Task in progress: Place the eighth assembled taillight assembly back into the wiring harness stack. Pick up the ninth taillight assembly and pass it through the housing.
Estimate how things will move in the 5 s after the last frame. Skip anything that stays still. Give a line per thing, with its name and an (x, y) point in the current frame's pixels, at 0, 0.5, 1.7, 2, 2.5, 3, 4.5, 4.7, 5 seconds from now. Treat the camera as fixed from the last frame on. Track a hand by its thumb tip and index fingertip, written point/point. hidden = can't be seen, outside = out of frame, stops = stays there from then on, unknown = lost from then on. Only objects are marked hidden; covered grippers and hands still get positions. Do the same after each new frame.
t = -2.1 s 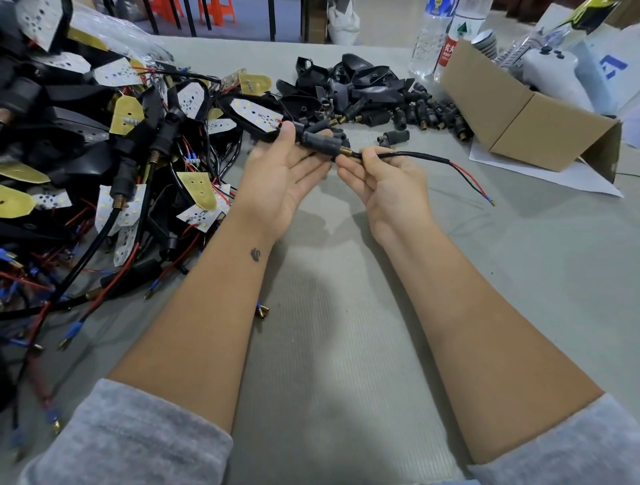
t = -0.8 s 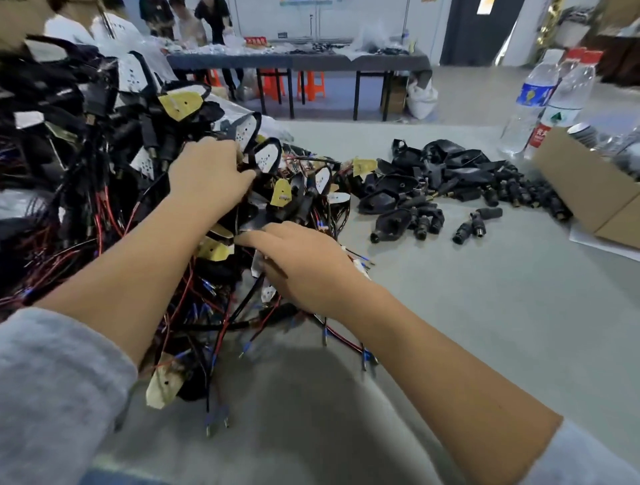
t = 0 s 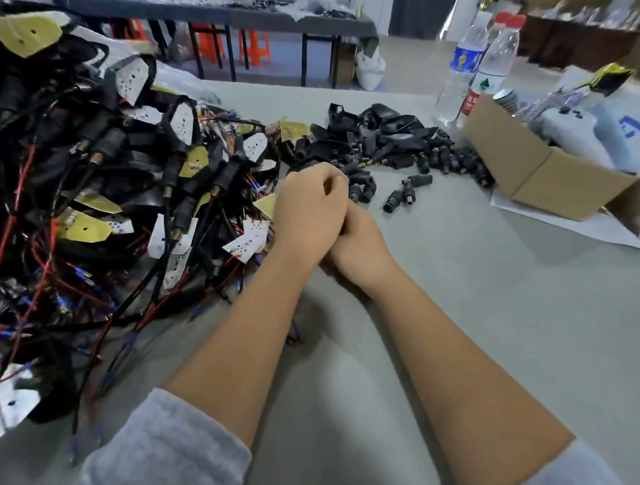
LED board with black cable: hidden (366, 194) (392, 183) (493, 146) (482, 225) (506, 207) (515, 224) (503, 227) (521, 214)
black taillight housing: (323, 191) (323, 191) (323, 191) (323, 191) (323, 191) (323, 191) (330, 206) (340, 220) (342, 213)
left hand: (333, 180)/(350, 184) (324, 187)/(329, 184) (300, 207)/(304, 196) (357, 184)/(360, 175) (328, 200)/(326, 211) (337, 199)/(323, 223) (354, 220)/(347, 196) (342, 232)/(363, 202) (351, 222)/(343, 199)
right hand: (324, 234)/(309, 220) (375, 200)/(389, 182) (394, 185)/(397, 186) (449, 161)/(418, 157) (430, 170)/(407, 173) (438, 186)/(425, 189) (395, 183)/(384, 191) (375, 189)/(370, 199) (406, 180)/(398, 187)

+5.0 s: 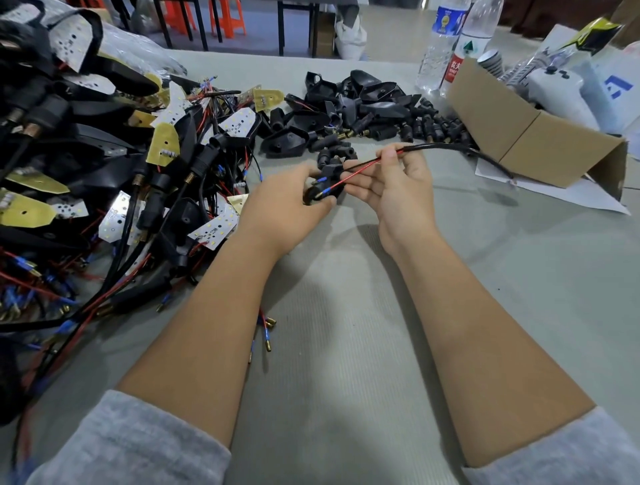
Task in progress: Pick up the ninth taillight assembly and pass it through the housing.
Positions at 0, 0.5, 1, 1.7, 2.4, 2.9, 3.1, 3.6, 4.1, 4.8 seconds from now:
LED board with black cable: (509, 178) (537, 216) (547, 214) (523, 219) (505, 218) (475, 216) (441, 197) (428, 186) (406, 171) (369, 170)
black taillight housing: (322, 187) (329, 182) (335, 182) (338, 156) (349, 149) (340, 155) (357, 147) (349, 152) (340, 157) (325, 157)
left hand: (331, 196)/(323, 172) (324, 191)/(318, 172) (324, 188)/(318, 166) (326, 173)/(319, 152) (321, 144)/(337, 150) (278, 135)/(301, 125) (234, 133)/(263, 124) (313, 142)/(324, 130) (280, 133)/(295, 132) (274, 150)/(302, 152)
right hand: (388, 147)/(380, 155) (394, 151)/(386, 159) (408, 153)/(394, 159) (371, 161)/(364, 163) (348, 158)/(341, 170) (350, 161)/(341, 181) (375, 153)/(356, 176) (371, 155)/(351, 180) (360, 158)/(344, 183) (391, 160)/(387, 173)

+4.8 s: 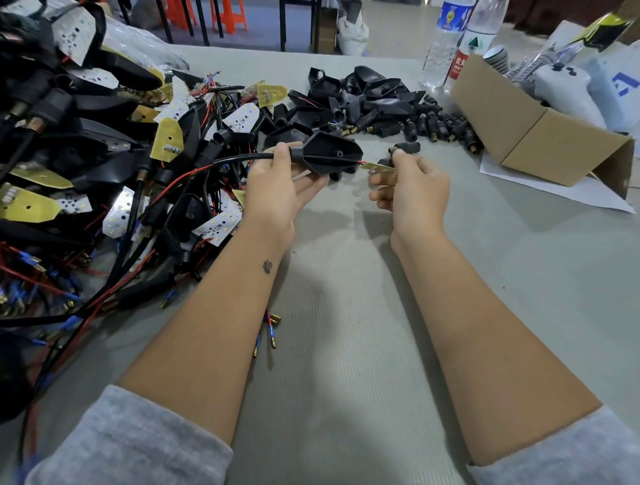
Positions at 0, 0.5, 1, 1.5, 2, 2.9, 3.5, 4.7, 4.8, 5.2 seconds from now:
LED board with black cable: (374, 167) (376, 160) (351, 166) (347, 171) (353, 210) (362, 246) (386, 275) (405, 271) (406, 272) (396, 278)
black taillight housing: (330, 154) (328, 155) (333, 159) (341, 170) (360, 212) (359, 253) (386, 280) (394, 276) (396, 277) (386, 284)
left hand: (279, 146)/(307, 148) (278, 146)/(304, 149) (294, 146)/(311, 153) (309, 149)/(329, 158) (329, 158)/(336, 180) (352, 193)/(356, 216) (259, 135)/(287, 130) (300, 153)/(312, 159) (307, 161)/(321, 171) (335, 176)/(349, 181)
right hand: (396, 157)/(392, 171) (392, 171)/(403, 151) (360, 175)/(367, 162) (353, 171)/(362, 167) (355, 177)/(352, 190) (383, 139)/(370, 165) (322, 186)/(330, 217) (388, 176)/(373, 169) (384, 178)/(372, 162) (361, 157)/(361, 148)

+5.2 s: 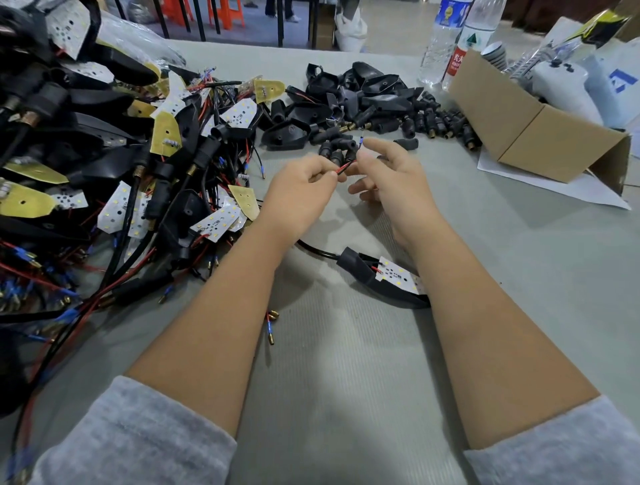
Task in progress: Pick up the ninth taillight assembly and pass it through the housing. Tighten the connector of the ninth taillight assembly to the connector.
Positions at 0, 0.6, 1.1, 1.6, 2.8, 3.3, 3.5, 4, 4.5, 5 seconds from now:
LED board with black cable: (394, 274) (390, 277) (387, 276) (389, 278) (375, 316) (374, 317) (373, 321) (373, 326) (374, 335) (375, 338)
black taillight housing: (384, 280) (380, 280) (378, 279) (378, 279) (371, 305) (370, 306) (370, 310) (370, 314) (371, 321) (373, 325)
black connector stalk with brass thread: (377, 167) (377, 167) (377, 167) (368, 178) (390, 158) (379, 152) (365, 155) (357, 159) (354, 163) (352, 169)
left hand: (333, 172)/(346, 177) (305, 158)/(315, 162) (319, 168)/(316, 167) (338, 165)/(330, 176) (318, 149)/(321, 169) (318, 149)/(319, 171) (326, 155)/(326, 174) (317, 168)/(320, 160) (326, 168)/(326, 168) (312, 154)/(326, 151)
right hand: (359, 152)/(359, 144) (363, 165)/(371, 153) (356, 180)/(357, 161) (369, 190)/(369, 187) (387, 155)/(377, 154) (375, 149)/(366, 145) (359, 156)/(362, 151) (349, 151)/(347, 150) (370, 138)/(337, 156) (375, 149)/(346, 158)

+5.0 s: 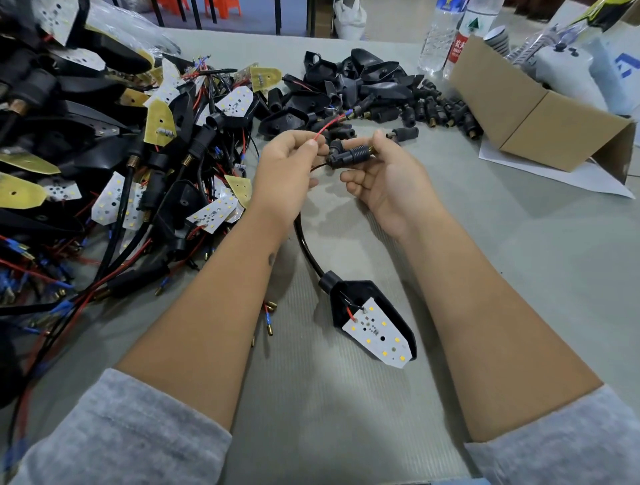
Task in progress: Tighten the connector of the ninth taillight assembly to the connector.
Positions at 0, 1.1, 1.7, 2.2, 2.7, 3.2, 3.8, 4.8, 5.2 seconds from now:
LED board with black cable: (374, 329) (376, 361) (381, 361) (385, 359) (385, 356) (385, 360) (390, 362) (390, 362) (389, 354)
black taillight housing: (372, 316) (386, 350) (388, 351) (393, 354) (393, 353) (395, 354) (397, 357) stops
black connector stalk with brass thread: (350, 157) (378, 151) (368, 151) (357, 152) (357, 150) (350, 153) (348, 150) (352, 150) (377, 140)
left hand: (309, 142)/(324, 139) (334, 151)/(342, 153) (334, 154)/(335, 162) (334, 156)/(337, 161) (324, 143)/(326, 153) (324, 147)/(329, 154) (322, 147)/(328, 153) (330, 152)/(337, 156) (317, 152)/(327, 157)
right hand: (374, 137)/(345, 146) (402, 141)/(372, 140) (393, 133)/(361, 139) (384, 132)/(350, 139) (386, 132)/(353, 134) (361, 142)/(349, 137) (352, 142)/(349, 140) (355, 138)/(350, 142) (387, 127)/(373, 135)

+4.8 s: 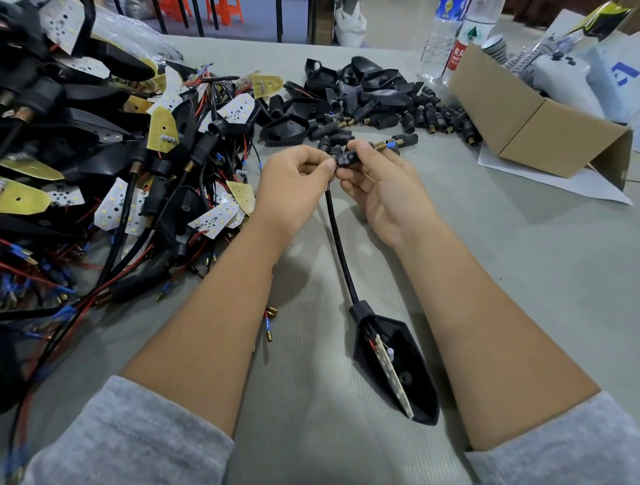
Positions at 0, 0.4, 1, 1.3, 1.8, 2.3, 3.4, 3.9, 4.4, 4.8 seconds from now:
LED board with black cable: (389, 368) (388, 360) (372, 351) (350, 357) (348, 356) (347, 352) (314, 343) (317, 348) (290, 347) (291, 348)
black taillight housing: (396, 365) (393, 366) (380, 357) (356, 364) (353, 363) (352, 358) (320, 351) (319, 353) (295, 353) (295, 353)
black connector stalk with brass thread: (352, 157) (376, 147) (371, 153) (360, 153) (369, 153) (363, 163) (372, 170) (371, 169) (365, 165) (372, 166)
left hand: (330, 159)/(337, 163) (317, 159)/(327, 164) (343, 173)/(350, 178) (342, 174)/(348, 179) (346, 176)/(350, 179) (346, 180)/(348, 183) (352, 190)/(357, 190) (354, 193)/(355, 191) (344, 173)/(352, 189) (349, 180)/(356, 190)
right hand: (355, 145)/(349, 149) (386, 134)/(373, 142) (364, 144)/(366, 148) (347, 149)/(351, 155) (390, 134)/(371, 144) (393, 141)/(379, 142) (406, 150)/(393, 158) (401, 149)/(389, 157) (392, 135)/(384, 148) (395, 138)/(387, 152)

